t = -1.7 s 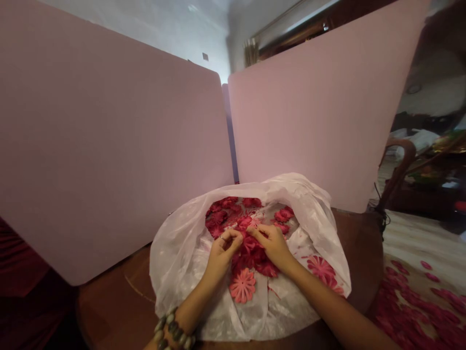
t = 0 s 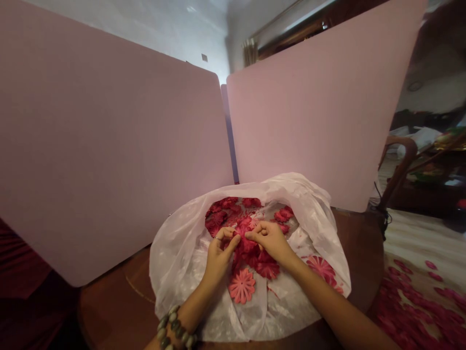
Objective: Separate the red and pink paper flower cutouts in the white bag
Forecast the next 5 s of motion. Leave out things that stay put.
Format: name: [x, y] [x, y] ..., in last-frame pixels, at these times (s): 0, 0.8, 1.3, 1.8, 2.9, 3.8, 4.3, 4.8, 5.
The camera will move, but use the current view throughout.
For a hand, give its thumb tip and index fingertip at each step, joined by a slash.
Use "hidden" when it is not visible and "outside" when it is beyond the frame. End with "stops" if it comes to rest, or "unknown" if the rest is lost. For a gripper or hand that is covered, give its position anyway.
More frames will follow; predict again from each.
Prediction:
pink paper flower cutout: [242, 286] [241, 286] [247, 260] [262, 252] [262, 231] hidden hidden [260, 226] [253, 227]
left hand: [241, 236]/[234, 244] [236, 233]/[231, 235] [239, 234]/[236, 227] [241, 237]/[236, 227] [259, 225]/[261, 221] unknown
right hand: [242, 234]/[254, 239] [239, 311]/[227, 289] [237, 267]/[245, 260] [251, 233]/[250, 239] [253, 219]/[260, 240] unknown

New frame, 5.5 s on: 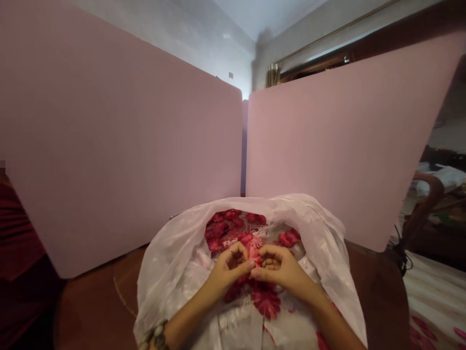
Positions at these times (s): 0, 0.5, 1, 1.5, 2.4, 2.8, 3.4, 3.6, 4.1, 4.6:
pink paper flower cutout: [253, 257] [255, 272] [254, 272] [253, 271] [253, 266] [248, 256] [249, 249] [251, 248] [241, 245] [232, 246]
pink paper flower cutout: hidden hidden hidden hidden hidden [260, 255] [263, 279] stops
left hand: [256, 262]/[245, 264] [255, 274]/[246, 274] [257, 274]/[244, 276] [253, 266]/[243, 272] [248, 256]/[248, 264] [242, 250]/[238, 257] [246, 254]/[246, 253] [251, 262]/[254, 259] [233, 247]/[234, 246] [227, 243]/[223, 246]
right hand: [250, 275]/[255, 266] [255, 272]/[258, 269] [255, 270]/[258, 270] [255, 270]/[254, 270] [255, 254]/[260, 265] [268, 242]/[272, 255] [255, 252]/[256, 256] [251, 256]/[252, 260] [267, 244]/[277, 258] [273, 237]/[287, 255]

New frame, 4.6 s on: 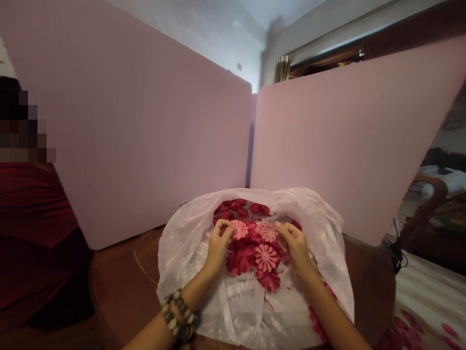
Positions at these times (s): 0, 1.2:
pink paper flower cutout: [239, 229] [251, 246]
left hand: [235, 227]/[231, 229] [259, 242]/[251, 244]
right hand: [276, 223]/[288, 239] outside

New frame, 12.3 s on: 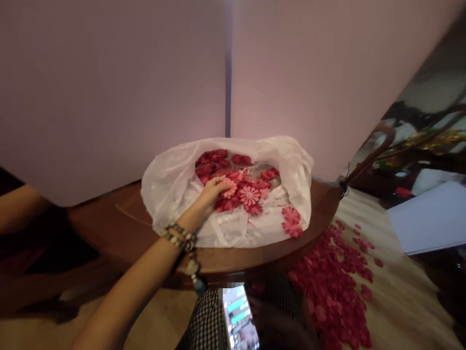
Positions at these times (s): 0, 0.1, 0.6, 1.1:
right hand: [247, 316]/[239, 309] [246, 329]/[238, 307] outside/[242, 295] outside/[242, 294]

